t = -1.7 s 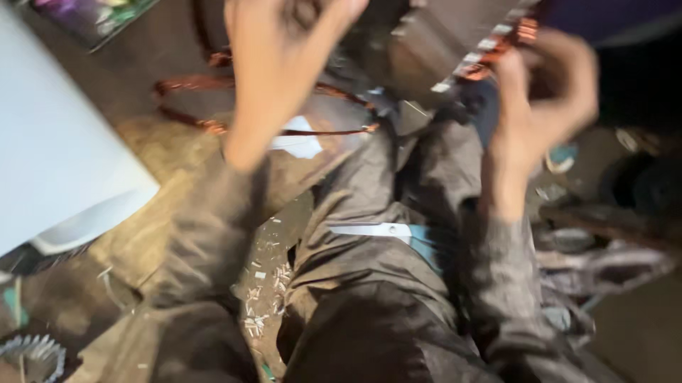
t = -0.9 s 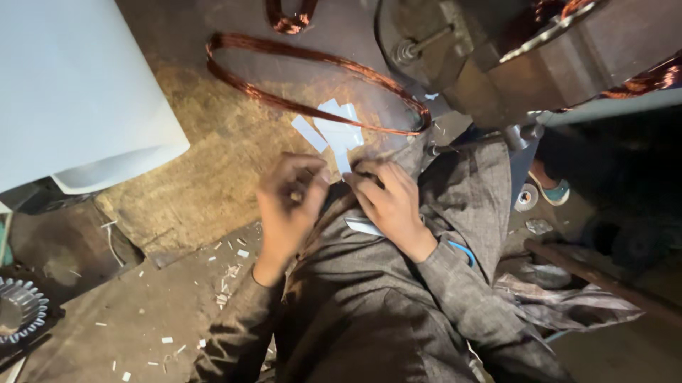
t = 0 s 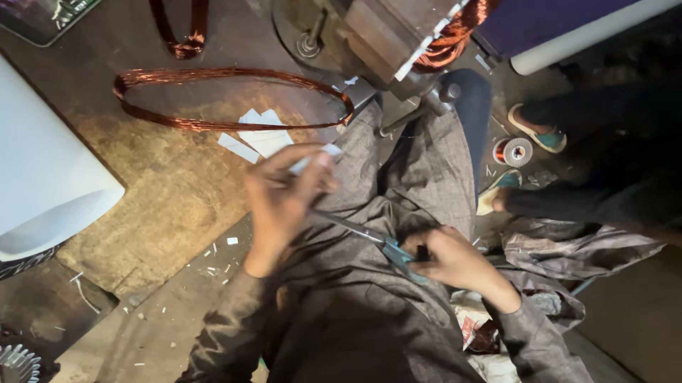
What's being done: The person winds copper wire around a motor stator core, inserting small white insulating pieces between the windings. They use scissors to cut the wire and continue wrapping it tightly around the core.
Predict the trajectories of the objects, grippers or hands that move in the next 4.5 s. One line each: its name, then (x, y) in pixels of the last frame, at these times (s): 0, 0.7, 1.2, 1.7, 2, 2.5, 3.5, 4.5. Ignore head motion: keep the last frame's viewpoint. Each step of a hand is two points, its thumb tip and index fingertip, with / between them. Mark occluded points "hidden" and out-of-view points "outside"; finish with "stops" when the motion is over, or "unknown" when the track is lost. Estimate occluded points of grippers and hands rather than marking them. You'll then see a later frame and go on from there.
blue-handled scissors: (380, 240) (403, 216) (394, 224) stops
small white insulating strip: (318, 157) (341, 176) (396, 198) (419, 211) (438, 191) (471, 31) hidden hidden
left hand: (323, 160)/(326, 150) (351, 175)/(356, 172) (405, 205)/(410, 201) (410, 218)/(410, 202) (414, 189)/(412, 172) (413, 103)/outside (414, 88)/outside (383, 91)/(347, 13)
right hand: (409, 267)/(403, 248) (399, 248)/(419, 245) (412, 209)/(421, 189) (417, 214)/(423, 204) (433, 189)/(436, 181) (472, 44)/(490, 38) (464, 41)/(481, 41) (445, 40)/(464, 29)

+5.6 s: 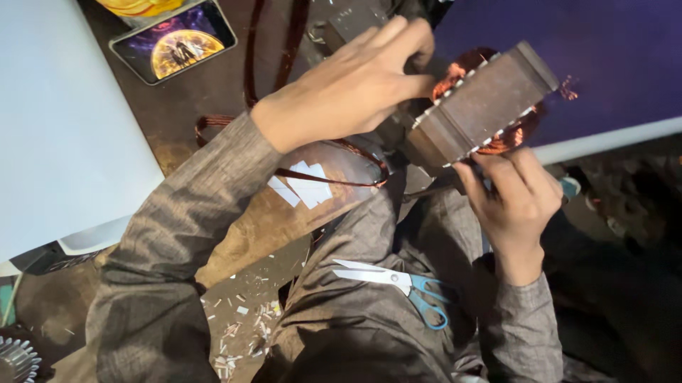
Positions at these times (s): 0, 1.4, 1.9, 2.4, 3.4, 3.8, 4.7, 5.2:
left hand: (392, 104)/(421, 91) (434, 121)/(442, 97) (420, 137)/(430, 115) (420, 124)/(443, 94) (380, 102)/(396, 92) (383, 115)/(380, 97) (419, 122)/(417, 96) (418, 125)/(417, 93)
right hand: (455, 165)/(480, 159) (478, 149)/(481, 150) (471, 152)/(478, 155) (462, 149)/(475, 159) (454, 167)/(470, 162) (454, 179)/(479, 173) (468, 163)/(476, 160) (463, 172)/(472, 178)

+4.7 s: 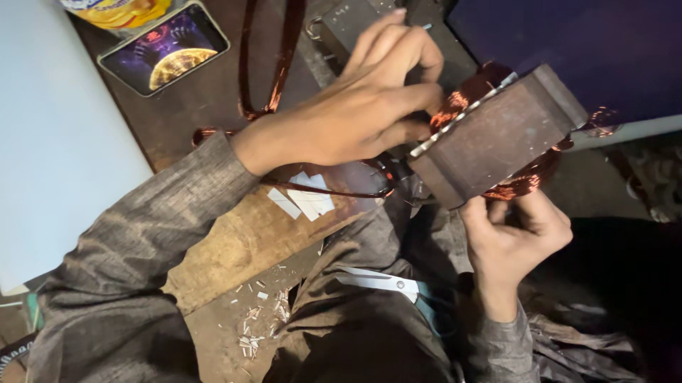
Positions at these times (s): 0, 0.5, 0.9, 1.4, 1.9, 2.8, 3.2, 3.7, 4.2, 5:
blue-handled scissors: (408, 287) (408, 287) (408, 287) (408, 287) (408, 287) (417, 294) (414, 286) (414, 289) (419, 297) (411, 298)
small white insulating strip: (283, 202) (283, 202) (283, 202) (283, 202) (294, 220) (312, 252) (363, 252) (367, 252) (377, 251) (415, 260)
left hand: (421, 142)/(418, 116) (419, 147)/(417, 115) (389, 137)/(395, 115) (378, 132)/(404, 112) (330, 202)/(330, 177) (317, 257)/(317, 250) (370, 254)/(374, 250) (377, 258)/(379, 255) (381, 254)/(389, 242) (409, 268)/(417, 259)
right hand: (477, 184)/(486, 181) (472, 191)/(481, 198) (465, 196)/(487, 210) (456, 192)/(473, 201) (454, 268)/(469, 264) (435, 337)/(441, 319) (406, 330)/(431, 319) (412, 331)/(431, 332) (412, 346)/(413, 322) (435, 322)/(448, 293)

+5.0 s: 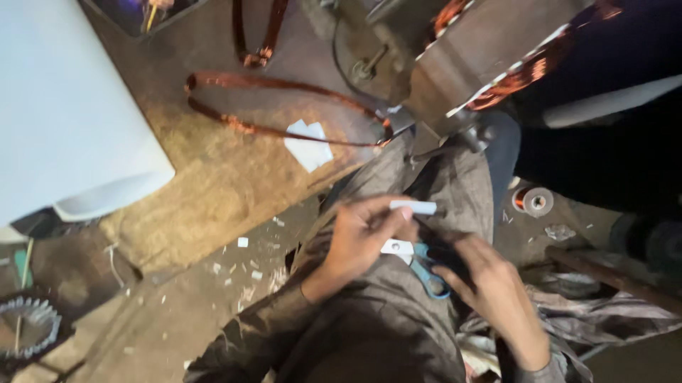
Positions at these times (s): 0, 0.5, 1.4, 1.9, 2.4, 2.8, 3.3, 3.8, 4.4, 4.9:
small white insulating strip: (412, 207) (440, 225) (462, 179) (520, 113) (523, 118) (482, 109) (470, 111) hidden hidden hidden
left hand: (407, 215)/(414, 208) (429, 240)/(431, 213) (429, 184)/(409, 157) (427, 142)/(396, 64) (427, 142)/(402, 79) (429, 138)/(405, 49) (435, 131)/(411, 55) (430, 130)/(408, 61) (381, 131)/(349, 74) (393, 42)/(387, 11)
right hand: (432, 269)/(445, 241) (435, 231)/(443, 215) (447, 180)/(453, 175) (474, 125)/(486, 115) (467, 123)/(479, 113) (461, 121)/(477, 115) (460, 116)/(473, 110) (452, 116)/(464, 111) (449, 121)/(466, 109) (459, 126)/(487, 103)

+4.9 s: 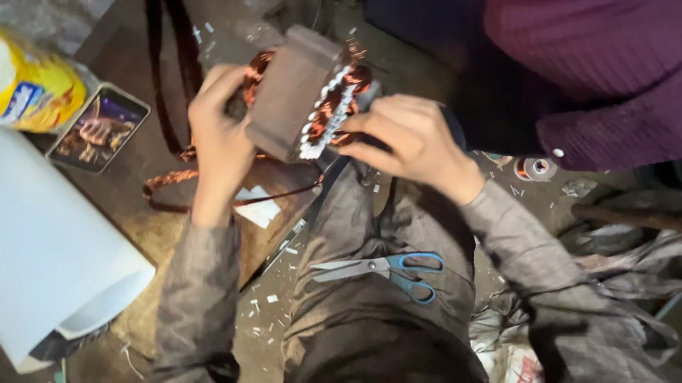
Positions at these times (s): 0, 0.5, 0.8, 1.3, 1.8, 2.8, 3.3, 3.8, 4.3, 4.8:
stator core with copper windings: (300, 94) (300, 94) (300, 94) (300, 94) (300, 94) (313, 82) (302, 80) (260, 152) (289, 103) (300, 99)
metal vise handle: (368, 161) (368, 161) (368, 161) (368, 161) (379, 155) (398, 146) (430, 89) hidden hidden hidden
left hand: (270, 105)/(255, 85) (268, 98)/(272, 68) (282, 90)/(286, 62) (290, 95)/(291, 75) (322, 158)/(282, 107) (308, 86)/(279, 34) (310, 81)/outside (268, 137)/(254, 78) (239, 128)/(250, 64) (258, 125)/(244, 68)
right hand: (344, 152)/(353, 127) (349, 143)/(365, 121) (386, 136)/(383, 117) (375, 138)/(384, 112) (333, 149)/(358, 137) (361, 140)/(368, 126) (426, 97)/(426, 70) (362, 170)/(373, 143) (363, 191)/(354, 190) (325, 143)/(374, 55)

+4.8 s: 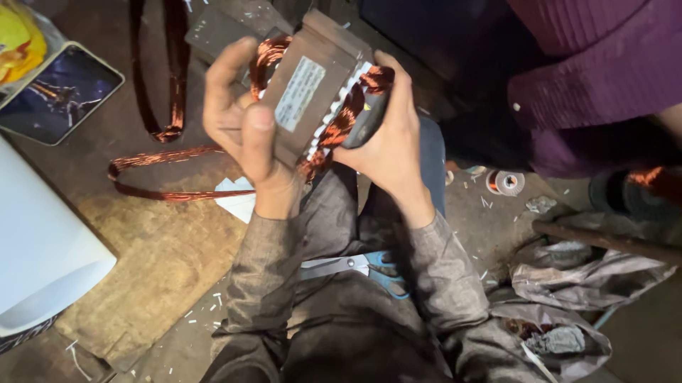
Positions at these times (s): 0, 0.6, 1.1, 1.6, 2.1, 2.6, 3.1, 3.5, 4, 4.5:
stator core with copper windings: (314, 94) (329, 79) (324, 81) (325, 82) (298, 115) stops
long oval copper wire coil: (208, 172) (208, 172) (208, 172) (208, 172) (208, 172) (208, 172) (197, 170) (163, 177) (348, 229) (419, 259)
metal vise handle: hidden (370, 194) (397, 152) (377, 167) (377, 182) stops
left hand: (266, 116)/(250, 51) (309, 93)/(286, 50) (308, 88)/(286, 44) (303, 82)/(284, 48) (272, 91)/(249, 56) (178, 252)/(174, 250) (182, 252)/(177, 251) (223, 245)/(225, 232) (241, 243)/(258, 257) (297, 268)/(298, 288)
right hand: (324, 141)/(389, 57) (364, 224)/(356, 207) (398, 148)/(401, 106) (364, 148)/(366, 113) (375, 168)/(377, 146) (320, 260)/(325, 250) (267, 188)/(270, 178) (272, 206)/(276, 198) (428, 234)/(437, 230) (498, 261)/(528, 231)

